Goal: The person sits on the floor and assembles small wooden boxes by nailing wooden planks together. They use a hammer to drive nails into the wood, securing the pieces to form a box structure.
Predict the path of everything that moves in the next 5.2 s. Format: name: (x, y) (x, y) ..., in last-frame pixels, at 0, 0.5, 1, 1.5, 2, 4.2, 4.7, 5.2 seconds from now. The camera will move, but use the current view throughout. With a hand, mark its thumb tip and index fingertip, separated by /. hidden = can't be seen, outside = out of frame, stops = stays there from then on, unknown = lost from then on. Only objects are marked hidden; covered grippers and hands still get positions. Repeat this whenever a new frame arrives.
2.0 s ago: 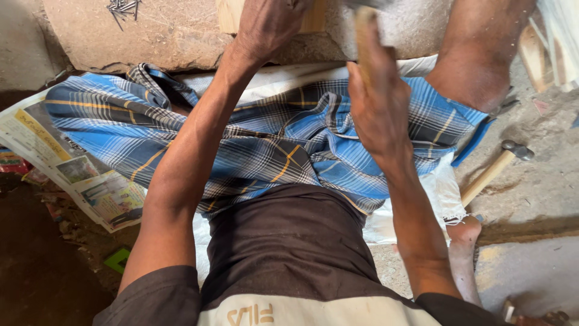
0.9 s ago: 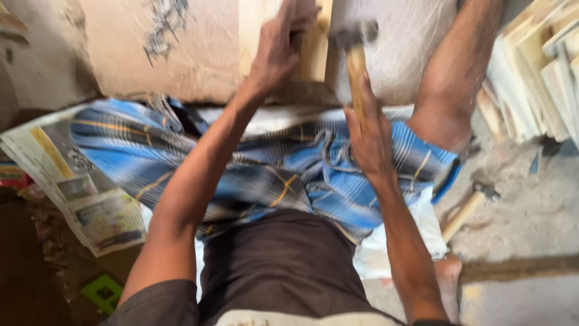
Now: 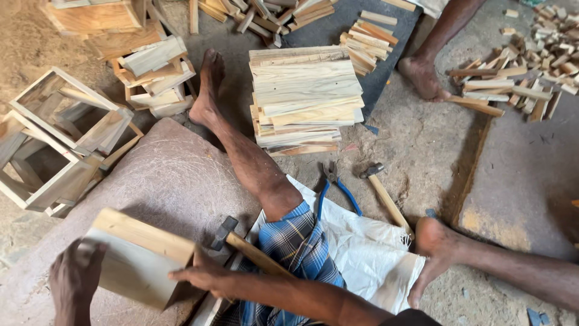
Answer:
wooden plank box: (138, 258) (130, 271) (125, 270) (117, 265) (119, 256) hidden hidden hidden
square-headed hammer with wooden handle: (253, 253) (253, 253) (253, 253) (253, 253) (253, 253) (193, 249) (164, 251) (151, 260)
left hand: (105, 247)/(79, 243) outside/(113, 323) outside outside outside unknown
right hand: (170, 277)/(182, 251) (186, 250)/(184, 228) (196, 253)/(181, 238) (193, 243)/(175, 230) (193, 235)/(177, 222) (197, 256)/(193, 230) (186, 263)/(161, 241) (186, 263)/(160, 250)

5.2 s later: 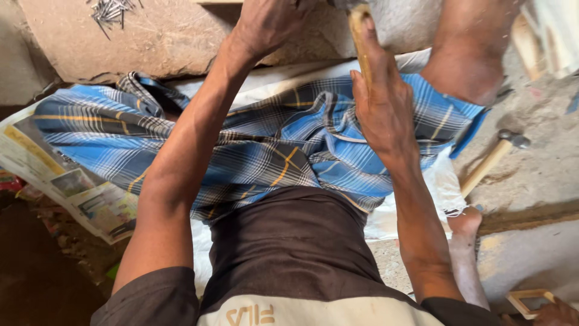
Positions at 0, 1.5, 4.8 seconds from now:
square-headed hammer with wooden handle: (364, 41) (359, 60) (347, 38)
right hand: (357, 80)/(373, 38) (334, 98)/(369, 54) (343, 77)/(358, 28)

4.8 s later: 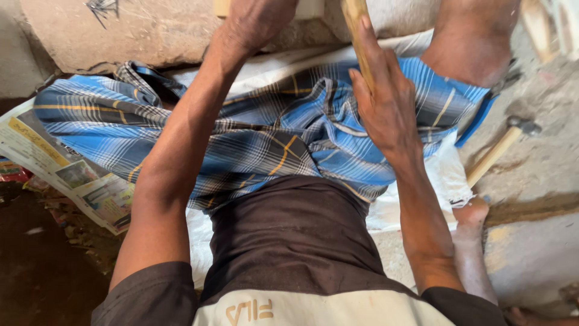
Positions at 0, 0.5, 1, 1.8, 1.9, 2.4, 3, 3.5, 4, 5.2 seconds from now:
wooden plank box: hidden (284, 4) (276, 3) outside outside outside outside outside outside outside
square-headed hammer with wooden handle: (358, 32) (436, 93) (379, 51) (367, 73) (354, 87) (354, 87) (327, 78) (337, 49) (346, 48) (385, 81)
right hand: (354, 76)/(370, 25) (372, 91)/(386, 70) (351, 92)/(362, 61) (360, 108)/(387, 73) (315, 102)/(338, 66) (368, 28)/outside (365, 95)/(399, 44) (376, 58)/(408, 20) (366, 57)/(399, 14) (344, 20)/(348, 21)

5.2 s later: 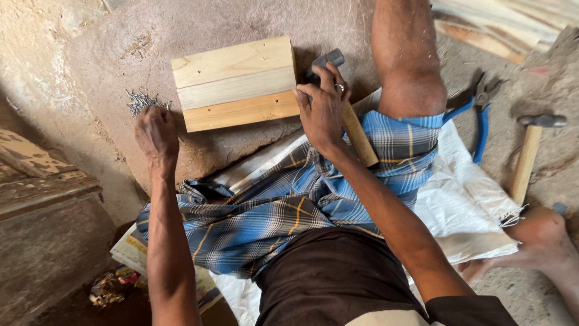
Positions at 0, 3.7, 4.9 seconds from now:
square-headed hammer with wooden handle: (348, 116) (328, 83) (330, 102)
left hand: (165, 111)/(165, 115) (241, 40)/(243, 38) unknown
right hand: (294, 94)/(300, 92) (329, 118)/(334, 78) (320, 128)/(333, 88)

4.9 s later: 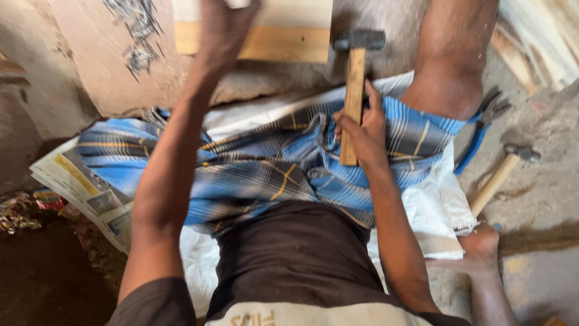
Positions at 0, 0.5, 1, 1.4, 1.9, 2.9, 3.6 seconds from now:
wooden plank box: hidden hidden (239, 44) (241, 39) (242, 35) (260, 5) (260, 5)
square-headed hammer with wooden handle: (355, 91) (355, 83) (349, 54) (455, 109) (448, 116) (360, 84) (359, 83)
right hand: (337, 114)/(364, 76) (335, 103)/(367, 60) (345, 91)/(358, 47) (372, 95)/(396, 78) (357, 102)/(359, 100) (338, 121)/(376, 79) (338, 119)/(379, 78)

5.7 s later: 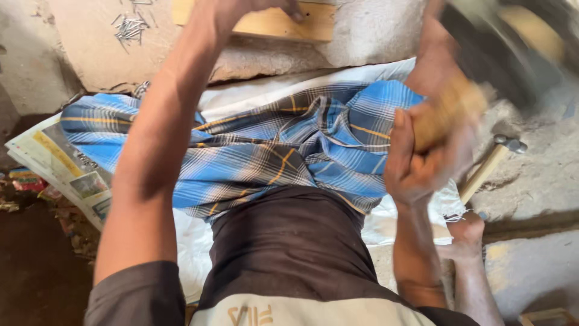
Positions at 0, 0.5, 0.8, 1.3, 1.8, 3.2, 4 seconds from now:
wooden plank box: (255, 18) (252, 16) (248, 18) (252, 55) outside outside outside
square-headed hammer with wooden handle: (475, 91) (482, 108) (341, 61) (364, 106) (332, 139) (368, 111) (361, 114)
left hand: (305, 19)/(304, 14) (295, 25)/(283, 6) (291, 29)/outside (332, 56)/outside (202, 16)/(189, 5) outside outside
right hand: (393, 124)/(434, 111) (375, 107)/(393, 94) (335, 99)/(348, 60) (342, 116)/(380, 80) (342, 57)/(366, 39) (350, 97)/(390, 74) (347, 106)/(394, 72)

